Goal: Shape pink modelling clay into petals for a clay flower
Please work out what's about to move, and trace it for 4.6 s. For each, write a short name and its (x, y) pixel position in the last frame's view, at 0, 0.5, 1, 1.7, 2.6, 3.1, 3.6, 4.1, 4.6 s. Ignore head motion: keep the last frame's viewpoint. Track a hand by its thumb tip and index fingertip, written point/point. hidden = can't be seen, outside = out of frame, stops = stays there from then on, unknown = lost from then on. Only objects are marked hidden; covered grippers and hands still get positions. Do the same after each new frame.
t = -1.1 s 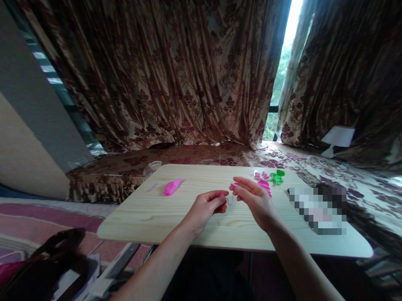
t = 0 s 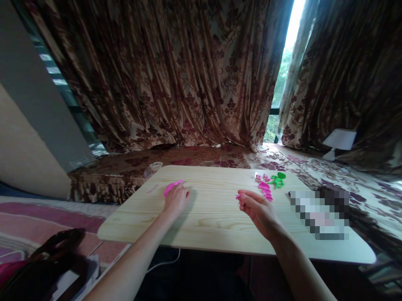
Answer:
pink clay petal piece: (238, 196) (237, 203) (240, 206) (238, 206) (241, 205) stops
small pink clay lump: (206, 194) (193, 194) stops
left hand: (191, 193)/(192, 195) (245, 215)/(243, 202) (239, 205)/(240, 205) (240, 206)/(240, 203) (239, 204)/(242, 210) (239, 204)/(243, 210) (238, 206)/(243, 206) (238, 206)/(240, 209) (240, 208)/(241, 210)
right hand: (242, 195)/(239, 193) (240, 203)/(237, 202) (242, 210)/(240, 200) (247, 210)/(243, 200) (244, 207)/(241, 207) (245, 209)/(240, 207) (243, 209)/(238, 202) (243, 208)/(239, 209) (243, 208)/(240, 208)

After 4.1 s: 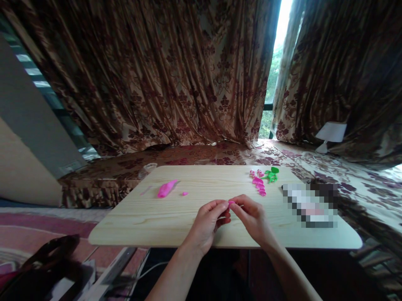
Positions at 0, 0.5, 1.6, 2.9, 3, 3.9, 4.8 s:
pink clay petal piece: (231, 202) (232, 203) (227, 205) (224, 202) (222, 204) hidden (227, 211)
left hand: (228, 203)/(230, 206) (230, 205)/(232, 206) (225, 204)/(228, 205) (222, 203)/(225, 197) (213, 199)/(223, 194) (204, 192)/(224, 186) (218, 203)/(228, 201)
right hand: (233, 204)/(229, 205) (233, 204)/(230, 205) (231, 207)/(226, 204) (229, 207)/(220, 192) (224, 214)/(216, 197) (210, 226)/(204, 203) (230, 213)/(224, 209)

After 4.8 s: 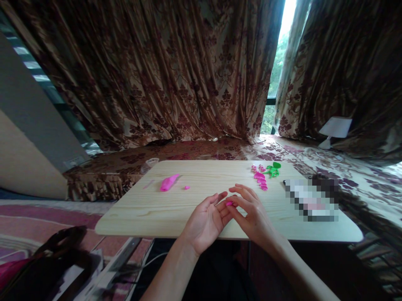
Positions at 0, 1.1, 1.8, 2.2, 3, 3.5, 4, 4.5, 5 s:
left hand: (221, 196)/(230, 194) (232, 203)/(234, 203) (233, 204)/(236, 200) stops
right hand: (232, 205)/(226, 202) (237, 203)/(232, 201) (237, 202)/(233, 199) (239, 201)/(235, 200) (238, 198)/(235, 201) (238, 200)/(234, 199) (237, 202)/(233, 201) (238, 203)/(235, 203) (237, 203)/(234, 204)

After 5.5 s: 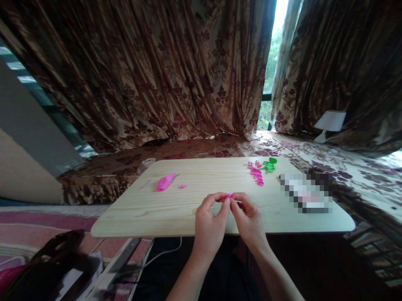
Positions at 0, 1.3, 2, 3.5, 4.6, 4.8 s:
pink clay petal piece: (231, 196) (231, 200) (229, 201) (227, 203) (220, 198) (220, 198)
left hand: (228, 200)/(230, 197) (229, 204)/(230, 197) (228, 203)/(231, 201) (228, 205)/(231, 206) (222, 201)/(224, 199) (222, 201)/(223, 200)
right hand: (232, 200)/(228, 201) (237, 202)/(235, 204) (235, 204)/(232, 201) (232, 204)/(225, 196) (232, 208)/(224, 198) (231, 211)/(222, 198)

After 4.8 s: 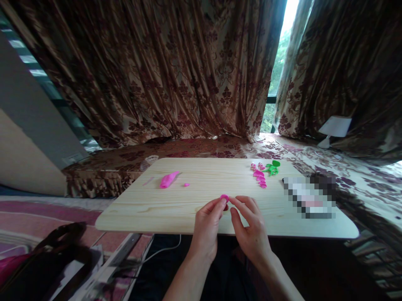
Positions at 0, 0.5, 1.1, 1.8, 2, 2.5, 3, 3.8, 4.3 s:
pink clay petal piece: (224, 197) (224, 198) (227, 199) (232, 199) (232, 198) (232, 197) (230, 198) (229, 199) (224, 200)
right hand: (235, 211)/(227, 197) (236, 213)/(227, 199) (234, 206)/(231, 201) (238, 201)/(233, 201) (237, 200)/(233, 201) (236, 199)/(233, 201) (234, 200)/(230, 203) (233, 202)/(229, 201) (235, 207)/(229, 199)

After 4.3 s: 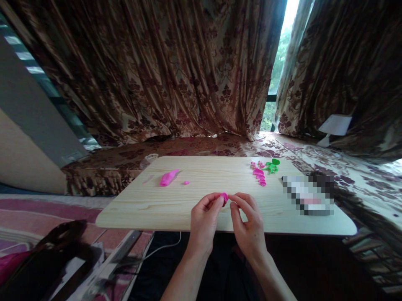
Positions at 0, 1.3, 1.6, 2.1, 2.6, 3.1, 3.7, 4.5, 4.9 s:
pink clay petal piece: (224, 197) (225, 198) (227, 198) (234, 192) (251, 181) (257, 180) (258, 180) (259, 181) (265, 183)
left hand: (224, 197)/(224, 195) (224, 200)/(225, 198) (227, 200)/(226, 199) (232, 193)/(234, 193) (250, 182)/(252, 183) (258, 181)/(260, 184) (254, 180)/(257, 189) (259, 184)/(262, 188) (258, 193)/(261, 192)
right hand: (235, 204)/(229, 197) (235, 204)/(228, 201) (236, 202)/(232, 199) (238, 195)/(233, 193) (255, 184)/(252, 181) (263, 182)/(260, 180) (262, 181)/(259, 179) (264, 181)/(259, 180) (269, 182)/(265, 181)

